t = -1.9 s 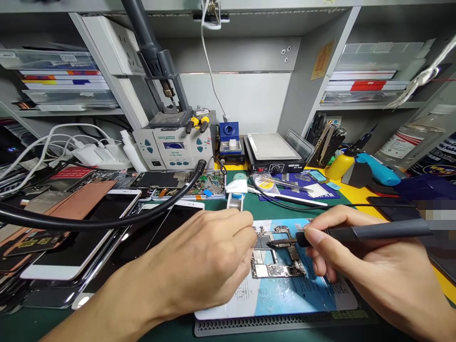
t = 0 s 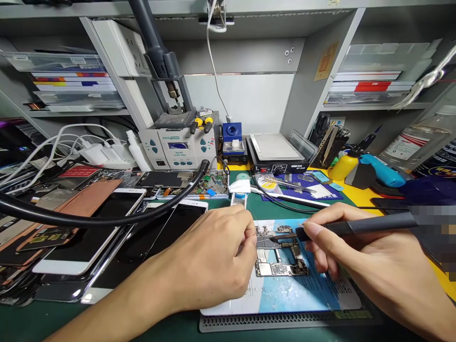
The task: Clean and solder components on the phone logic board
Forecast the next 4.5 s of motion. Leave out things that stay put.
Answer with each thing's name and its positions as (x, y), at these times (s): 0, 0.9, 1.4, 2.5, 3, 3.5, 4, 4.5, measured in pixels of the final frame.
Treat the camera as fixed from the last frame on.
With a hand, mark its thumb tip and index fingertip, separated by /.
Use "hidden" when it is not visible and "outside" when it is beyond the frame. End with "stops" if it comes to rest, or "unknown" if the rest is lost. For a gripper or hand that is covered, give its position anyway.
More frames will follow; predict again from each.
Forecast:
gray soldering iron: (344, 229) (351, 227) (356, 223) (349, 230) (351, 230) (351, 229) (353, 228) (356, 227)
left hand: (248, 237)/(248, 250) (248, 239)/(246, 251) (251, 236)/(253, 250) (258, 248)/(262, 255) (258, 246)/(263, 254) (258, 246)/(262, 255) (253, 249)/(259, 257) (252, 248)/(257, 254)
right hand: (301, 217)/(308, 239) (302, 217)/(312, 237) (306, 212)/(315, 235) (304, 225)/(310, 246) (305, 223)/(312, 247) (306, 220)/(314, 244) (306, 221)/(317, 242) (305, 221)/(321, 241)

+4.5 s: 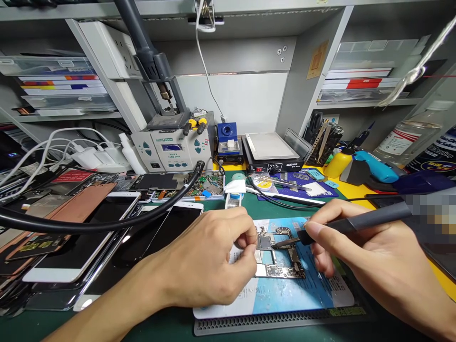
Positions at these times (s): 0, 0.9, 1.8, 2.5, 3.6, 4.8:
gray soldering iron: (346, 225) (346, 230) (350, 232) (353, 232) (347, 235) (344, 239)
left hand: (246, 249)/(251, 255) (244, 248)/(249, 254) (240, 250)/(243, 257) stops
right hand: (297, 221)/(313, 239) (302, 222)/(315, 246) (306, 227)/(317, 250) (307, 225)/(319, 251) (298, 230)/(310, 252) (295, 230)/(303, 252)

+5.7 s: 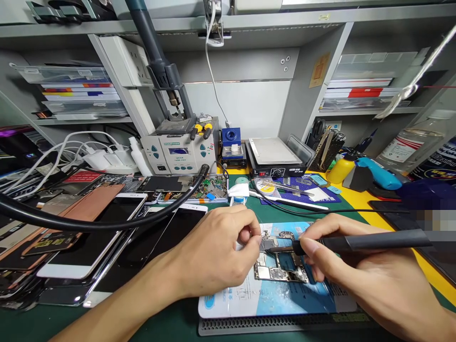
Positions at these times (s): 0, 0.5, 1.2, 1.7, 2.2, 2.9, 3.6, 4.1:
gray soldering iron: (346, 244) (346, 244) (345, 244) (343, 240) (343, 237) (343, 237) (343, 236) (341, 234)
right hand: (299, 236)/(306, 257) (298, 234)/(307, 258) (298, 236)/(305, 259) (297, 232)/(305, 254) (297, 231)/(301, 245) stops

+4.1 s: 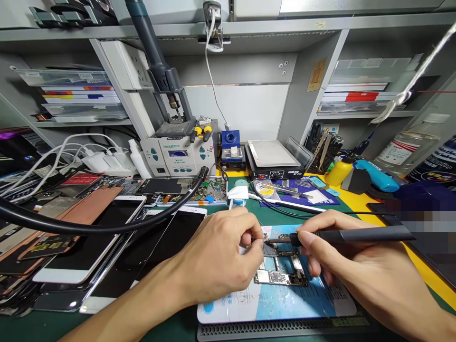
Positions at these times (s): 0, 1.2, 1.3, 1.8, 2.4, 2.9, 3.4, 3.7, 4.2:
gray soldering iron: (340, 237) (339, 253) (341, 250) (345, 250) (351, 243) (333, 267) (339, 243) (344, 241) (323, 237)
left hand: (255, 243)/(258, 250) (264, 239)/(269, 249) (265, 238)/(270, 249) (257, 232)/(263, 232) (260, 228)/(269, 232) (263, 233)/(271, 238) (255, 223)/(260, 233) (254, 224)/(258, 231) (280, 241)/(282, 242)
right hand: (298, 232)/(303, 247) (292, 241)/(287, 238) (291, 240)/(287, 231) (291, 233)/(288, 226) (300, 237)/(301, 214) (292, 252)/(283, 245) (296, 232)/(294, 221) (297, 227)/(297, 219) (290, 232)/(283, 220)

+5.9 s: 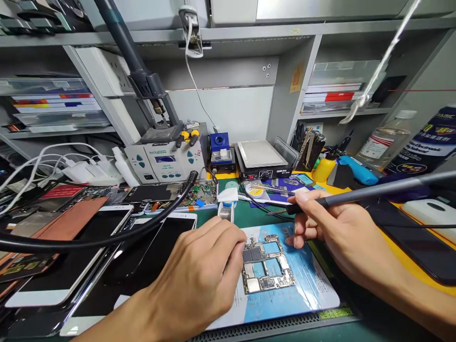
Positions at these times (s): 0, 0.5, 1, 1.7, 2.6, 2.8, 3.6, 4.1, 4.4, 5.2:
gray soldering iron: (342, 199) (338, 196) (329, 205) (314, 190) (320, 189) (319, 189) (322, 188) stops
left hand: (239, 242)/(248, 247) (237, 241)/(248, 248) (237, 243)/(246, 253) (236, 249)/(246, 257) (237, 253)/(248, 268) (240, 252)/(250, 265) (240, 254)/(254, 264) stops
right hand: (293, 194)/(294, 211) (300, 196)/(309, 206) (291, 207)/(293, 219) (278, 198)/(292, 214) (278, 221)/(290, 235) (279, 222)/(291, 237) (281, 218)/(296, 235) (280, 222)/(294, 237) stops

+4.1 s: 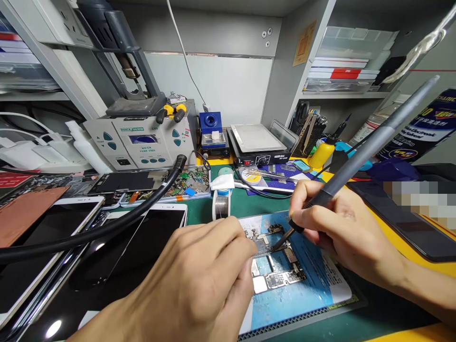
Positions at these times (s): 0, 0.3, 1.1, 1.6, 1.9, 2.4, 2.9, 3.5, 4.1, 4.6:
gray soldering iron: (347, 172) (347, 173) (349, 174) (352, 172) (349, 172) (352, 172) (349, 183) (351, 182) stops
left hand: (244, 251)/(261, 261) (243, 252)/(260, 262) (245, 253)/(258, 264) (248, 257)/(261, 264) (247, 255)/(258, 260) (241, 257)/(256, 265) (243, 262)/(257, 273) (251, 260)/(257, 280) (253, 255)/(258, 272) (250, 260)/(255, 280)

